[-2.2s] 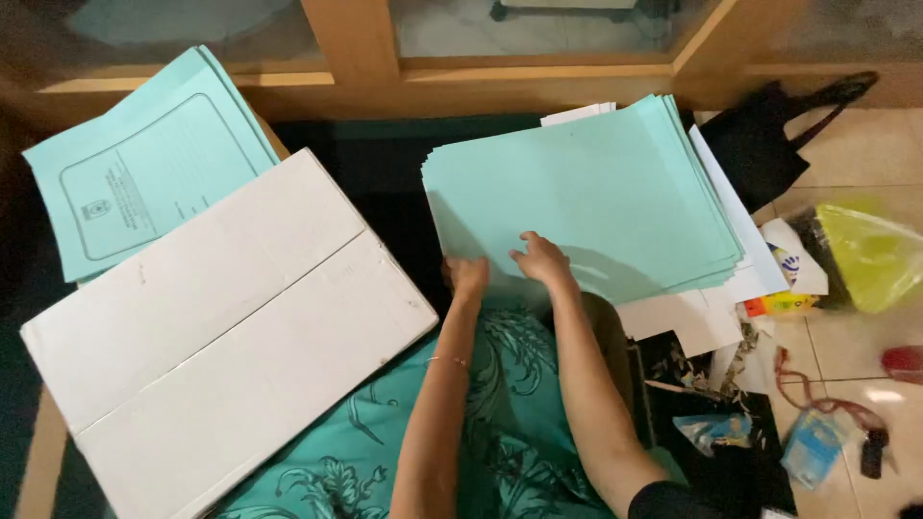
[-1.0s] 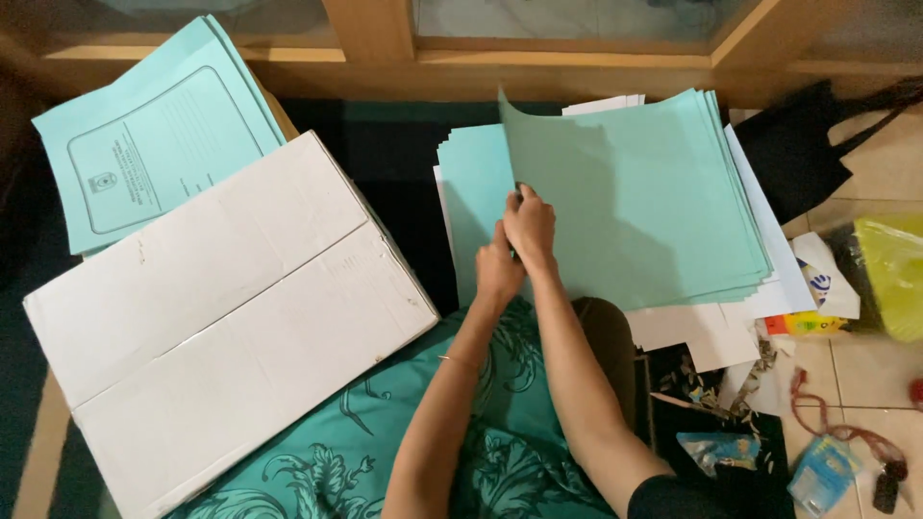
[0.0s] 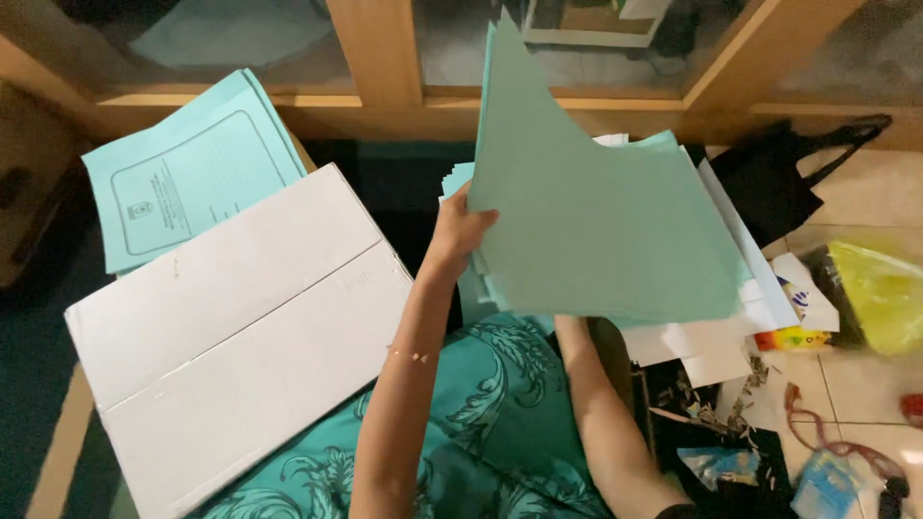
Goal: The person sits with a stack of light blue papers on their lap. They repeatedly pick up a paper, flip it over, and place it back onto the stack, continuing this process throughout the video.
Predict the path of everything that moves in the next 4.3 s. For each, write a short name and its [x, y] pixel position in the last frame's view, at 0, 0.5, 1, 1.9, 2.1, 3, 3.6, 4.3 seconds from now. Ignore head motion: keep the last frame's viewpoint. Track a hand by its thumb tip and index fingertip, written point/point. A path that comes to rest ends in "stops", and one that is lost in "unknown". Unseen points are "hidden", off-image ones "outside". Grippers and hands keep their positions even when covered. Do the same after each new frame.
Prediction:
stack of light blue paper sheets: [591, 216] [397, 269] [317, 311] [319, 310] [229, 357] stops
light blue printed paper folder: hidden hidden hidden hidden hidden [243, 318] [256, 292] [253, 337]
left hand: [494, 214]/[489, 183] [199, 404]/[178, 378] [133, 483]/[90, 468] [186, 384]/[121, 395] [165, 407]/[84, 448] [214, 397]/[219, 381] [208, 400]/[236, 394] [130, 455]/[181, 451]
right hand: [537, 287]/[541, 252] [461, 244]/[462, 215] [389, 249]/[395, 206] [331, 274]/[351, 233] [342, 270]/[372, 227] [380, 253]/[376, 222] [409, 241]/[405, 209] [391, 275]/[389, 235]

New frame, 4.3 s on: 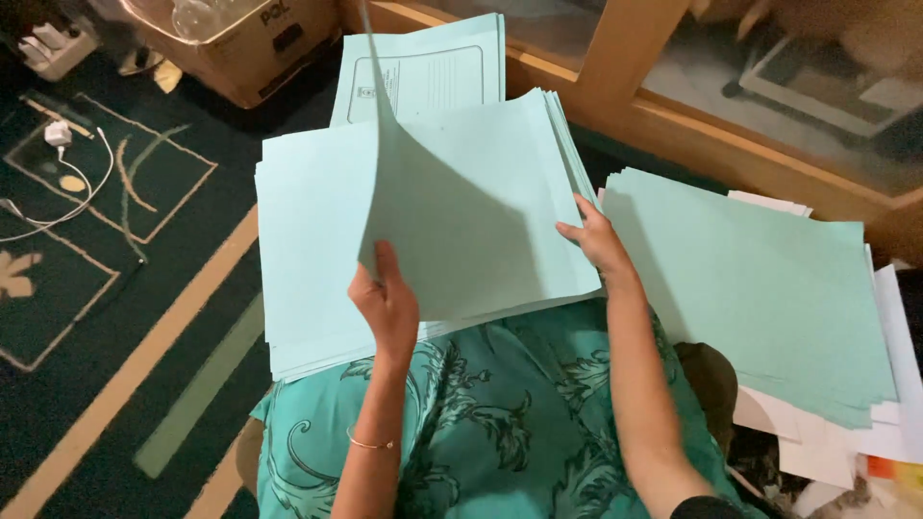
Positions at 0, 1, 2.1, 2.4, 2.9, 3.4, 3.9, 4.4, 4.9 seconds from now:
light blue printed paper folder: [454, 216] [472, 207] [461, 210] [463, 215] [474, 213] [514, 206] [646, 205] [648, 236] [648, 236]
left hand: [378, 245]/[401, 264] [422, 275]/[411, 237] [423, 257]/[410, 235] [424, 260]/[406, 237] [424, 261]/[407, 237] [469, 268]/[455, 242] [556, 317]/[553, 267] [548, 300]/[553, 276] [537, 298]/[535, 274]
right hand: [560, 226]/[570, 194] [404, 271]/[392, 239] [470, 185]/[496, 160] [452, 278]/[469, 239] [533, 250]/[564, 215] [602, 241]/[603, 234] [711, 261]/[714, 255] [704, 261]/[724, 254] [595, 267]/[598, 265]

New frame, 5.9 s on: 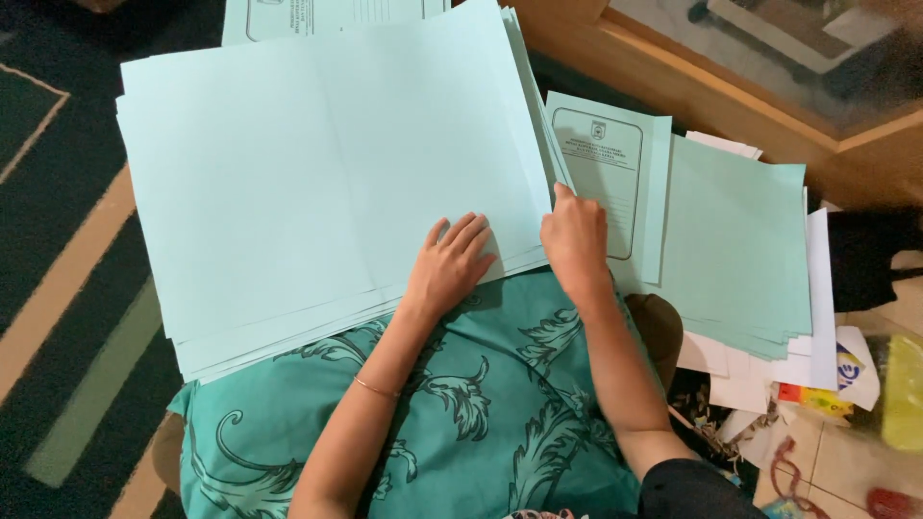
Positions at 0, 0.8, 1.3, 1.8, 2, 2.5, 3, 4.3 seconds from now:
light blue printed paper folder: [343, 173] [352, 177] [356, 171] [361, 172] [372, 166] [373, 149] [399, 151] [439, 166]
left hand: [492, 255]/[490, 230] [494, 251]/[498, 234] [495, 235]/[492, 235] [489, 236]/[501, 237] [501, 263]/[502, 262] [303, 243]/[317, 259] [336, 229]/[332, 218] [393, 226]/[367, 192]
right hand: [554, 217]/[560, 191] [561, 179]/[565, 164] [615, 145]/[604, 137] [500, 207]/[498, 228] [535, 176]/[518, 180] [522, 188]/[520, 187] [555, 181]/[570, 174] [445, 232]/[440, 206]

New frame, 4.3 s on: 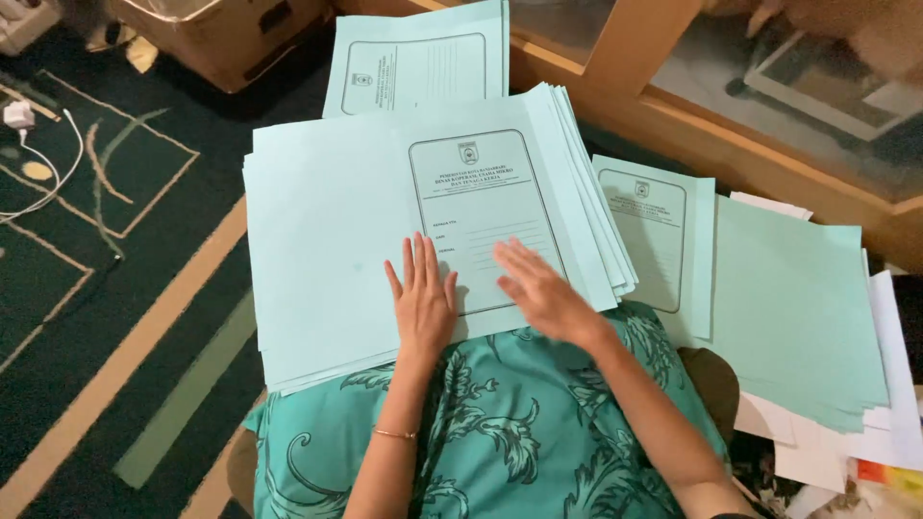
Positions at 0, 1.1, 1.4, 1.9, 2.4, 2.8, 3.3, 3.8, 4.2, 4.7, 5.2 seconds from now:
light blue printed paper folder: [493, 219] [489, 222] [493, 221] [494, 225] [495, 221] [497, 221] [500, 223] [587, 166] [716, 199] [653, 244] [662, 245]
left hand: [452, 270]/[431, 240] [461, 276]/[435, 248] [460, 274]/[434, 246] [436, 170]/[407, 151] [464, 211]/[431, 189] [477, 264]/[424, 243] [452, 249]/[399, 235] [514, 236]/[525, 198] [666, 260]/[675, 195] [668, 295]/[673, 251] [523, 290]/[519, 250]
right hand: [499, 276]/[494, 253] [440, 166]/[465, 133] [456, 161]/[486, 133] [476, 256]/[500, 221] [478, 255]/[502, 220] [506, 271]/[529, 234] [527, 275]/[555, 235] [615, 231]/[685, 209] [748, 270]/[770, 257] [690, 274]/[717, 267] [540, 267]/[538, 247]

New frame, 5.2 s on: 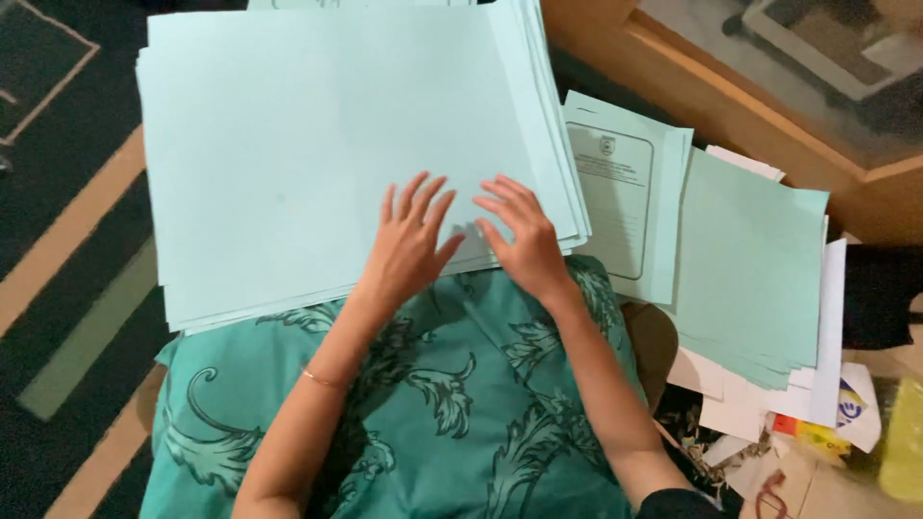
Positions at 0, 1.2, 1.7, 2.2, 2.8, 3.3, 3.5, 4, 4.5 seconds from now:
light blue printed paper folder: [350, 151] [337, 122] [316, 167] [420, 140] [425, 161] [418, 159] [420, 158] [417, 159] [413, 163]
left hand: [463, 241]/[460, 196] [267, 210]/[185, 208] [280, 195]/[237, 155] [373, 200]/[345, 164] [331, 101]/[305, 73] [374, 226]/[347, 189] [381, 248]/[355, 209] [355, 121]/[324, 92] [396, 178]/[362, 143]
right hand: [481, 217]/[480, 194] [419, 219]/[402, 201] [374, 319]/[361, 276] [578, 191]/[546, 140] [382, 260]/[390, 205] [377, 203]/[391, 158] [363, 119]/[395, 77] [393, 144]/[427, 101] [404, 162]/[440, 121]

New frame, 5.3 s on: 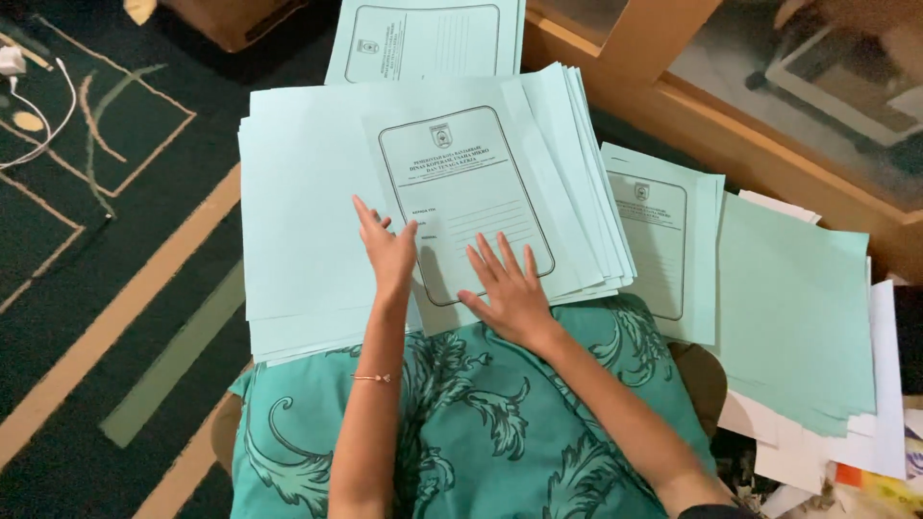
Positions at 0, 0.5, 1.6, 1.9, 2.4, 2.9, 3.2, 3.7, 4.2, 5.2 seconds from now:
light blue printed paper folder: [473, 206] [544, 164] [663, 240] stops
light blue printed paper folder: hidden [431, 193] [431, 193] [431, 193] [420, 192] [410, 176] [407, 165] [409, 202] [498, 187] [502, 203]
left hand: [418, 227]/[359, 195] [476, 202]/[484, 165] [701, 262]/[705, 241] [550, 239]/[561, 221] [441, 302]/[444, 275] [438, 278]/[440, 264] [372, 285]/[352, 264] [363, 250]/[375, 226] [419, 243]/[424, 213] [446, 255]/[425, 223]
right hand: [457, 294]/[467, 247] [578, 217]/[607, 197] [702, 226]/[716, 215] [565, 233]/[566, 217] [454, 307]/[451, 264] [476, 261]/[457, 245] [489, 254]/[469, 239] [454, 325]/[444, 301] [653, 195]/[630, 183] [382, 153]/[405, 120]

